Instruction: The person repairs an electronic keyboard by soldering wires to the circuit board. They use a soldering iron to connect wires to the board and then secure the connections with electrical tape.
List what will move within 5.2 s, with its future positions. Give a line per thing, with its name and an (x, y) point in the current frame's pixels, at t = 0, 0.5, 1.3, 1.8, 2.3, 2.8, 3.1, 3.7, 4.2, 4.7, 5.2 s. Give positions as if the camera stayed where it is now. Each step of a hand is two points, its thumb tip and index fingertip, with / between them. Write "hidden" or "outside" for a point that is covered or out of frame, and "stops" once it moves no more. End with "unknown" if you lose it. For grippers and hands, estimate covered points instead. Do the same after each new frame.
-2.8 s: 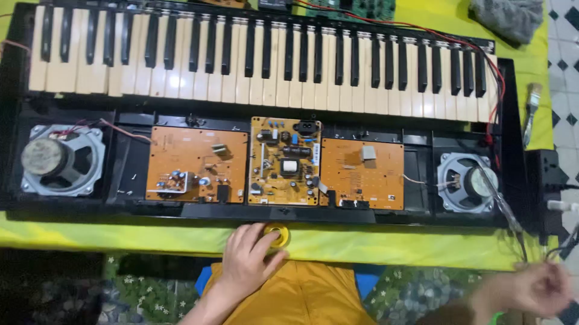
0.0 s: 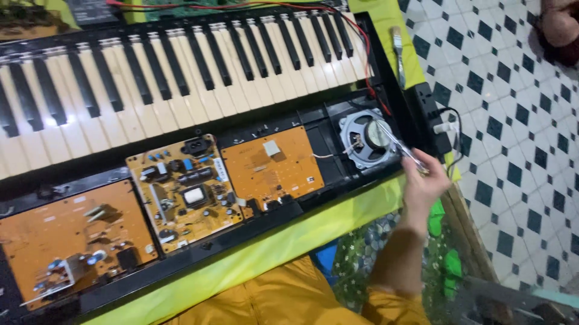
clear-handled screwdriver: (404, 151) (384, 162) (222, 221) (76, 274) (6, 273) outside outside outside outside outside outside
right hand: (403, 160)/(419, 152) (415, 172)/(419, 171) (364, 198)/(360, 185) (23, 322)/(1, 310) outside outside outside outside outside outside outside

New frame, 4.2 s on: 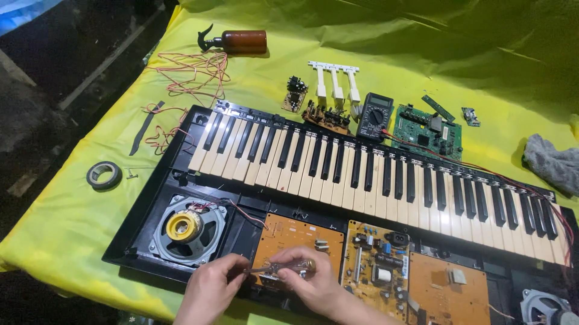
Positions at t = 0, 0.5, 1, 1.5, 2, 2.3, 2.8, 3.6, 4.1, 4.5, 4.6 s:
clear-handled screwdriver: (288, 267) (290, 267) (286, 270) (287, 267) (287, 269) (286, 268) (298, 255) (286, 287) (286, 286) (285, 282) (285, 282)
left hand: (241, 278)/(246, 270) (242, 278)/(244, 274) (239, 279)/(239, 278) (239, 276)/(241, 270) (237, 278)/(241, 272) (239, 279)/(244, 271) (242, 281)/(245, 276) (232, 258)/(231, 252) (234, 257)/(234, 251) (238, 266)/(240, 264) (239, 268)/(241, 266)
right hand: (280, 273)/(279, 262) (281, 274)/(281, 262) (277, 277)/(276, 267) (277, 273)/(275, 263) (277, 275)/(275, 266) (274, 275)/(274, 265) (286, 260)/(287, 251) (269, 288)/(271, 280) (269, 290)/(271, 282) (268, 287)/(270, 277) (268, 288)/(270, 277)

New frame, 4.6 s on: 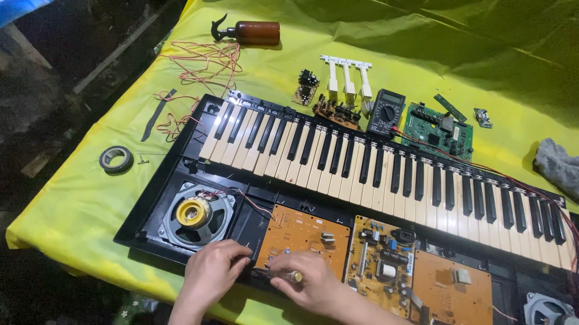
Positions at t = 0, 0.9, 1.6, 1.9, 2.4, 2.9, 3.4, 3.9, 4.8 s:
clear-handled screwdriver: (289, 275) (290, 268) (288, 268) (290, 266) (291, 268) (292, 270) (292, 272) (294, 274) (299, 295)
left hand: (244, 260)/(245, 258) (245, 265)/(245, 265) (246, 264)/(245, 264) (246, 264)/(246, 263) (246, 266)/(245, 264) (250, 268)/(251, 267) (253, 268)/(253, 268) (252, 266)/(253, 266) (250, 264)/(251, 264)
right hand: (272, 281)/(275, 270) (278, 275)/(276, 262) (279, 275)/(277, 263) (279, 273)/(277, 261) (282, 275)/(280, 263) (281, 276)/(280, 265) (281, 276)/(279, 266) (281, 279)/(281, 272) (281, 292)/(282, 286)

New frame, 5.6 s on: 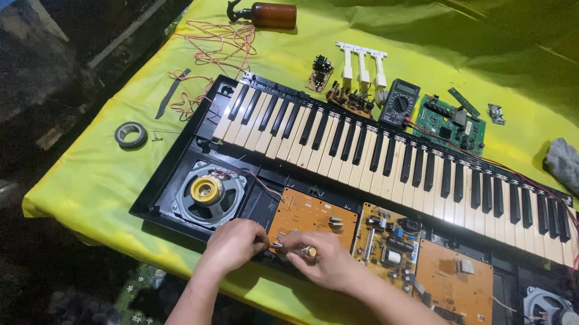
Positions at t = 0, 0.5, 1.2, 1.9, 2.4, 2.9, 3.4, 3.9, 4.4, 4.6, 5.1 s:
clear-handled screwdriver: (302, 252) (283, 242) (291, 237) (285, 250) (284, 251) (286, 255) (301, 253) (302, 253) (302, 254) stops
right hand: (290, 256)/(286, 246) (274, 250)/(274, 242) (280, 246)/(279, 237) (289, 257)/(277, 252) (291, 260)/(282, 254) (289, 261)/(276, 253) (296, 259)/(286, 253) (293, 259)/(290, 253) (294, 260)/(291, 254) (293, 260)/(284, 252) (292, 260)/(281, 251)

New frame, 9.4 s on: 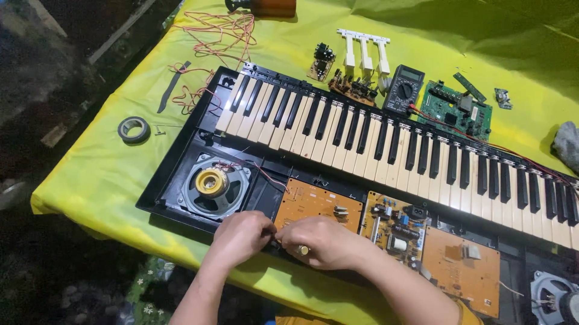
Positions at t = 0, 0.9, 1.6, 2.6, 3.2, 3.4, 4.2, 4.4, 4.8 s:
clear-handled screwdriver: (301, 249) (309, 242) (314, 249) (311, 248) (314, 253) (310, 253) (311, 249) (308, 254) (309, 256)
right hand: (297, 253)/(289, 247) (297, 247)/(300, 243) (301, 252)/(303, 248) (297, 252)/(301, 246) (298, 256)/(301, 251) (295, 255)/(298, 251) stops

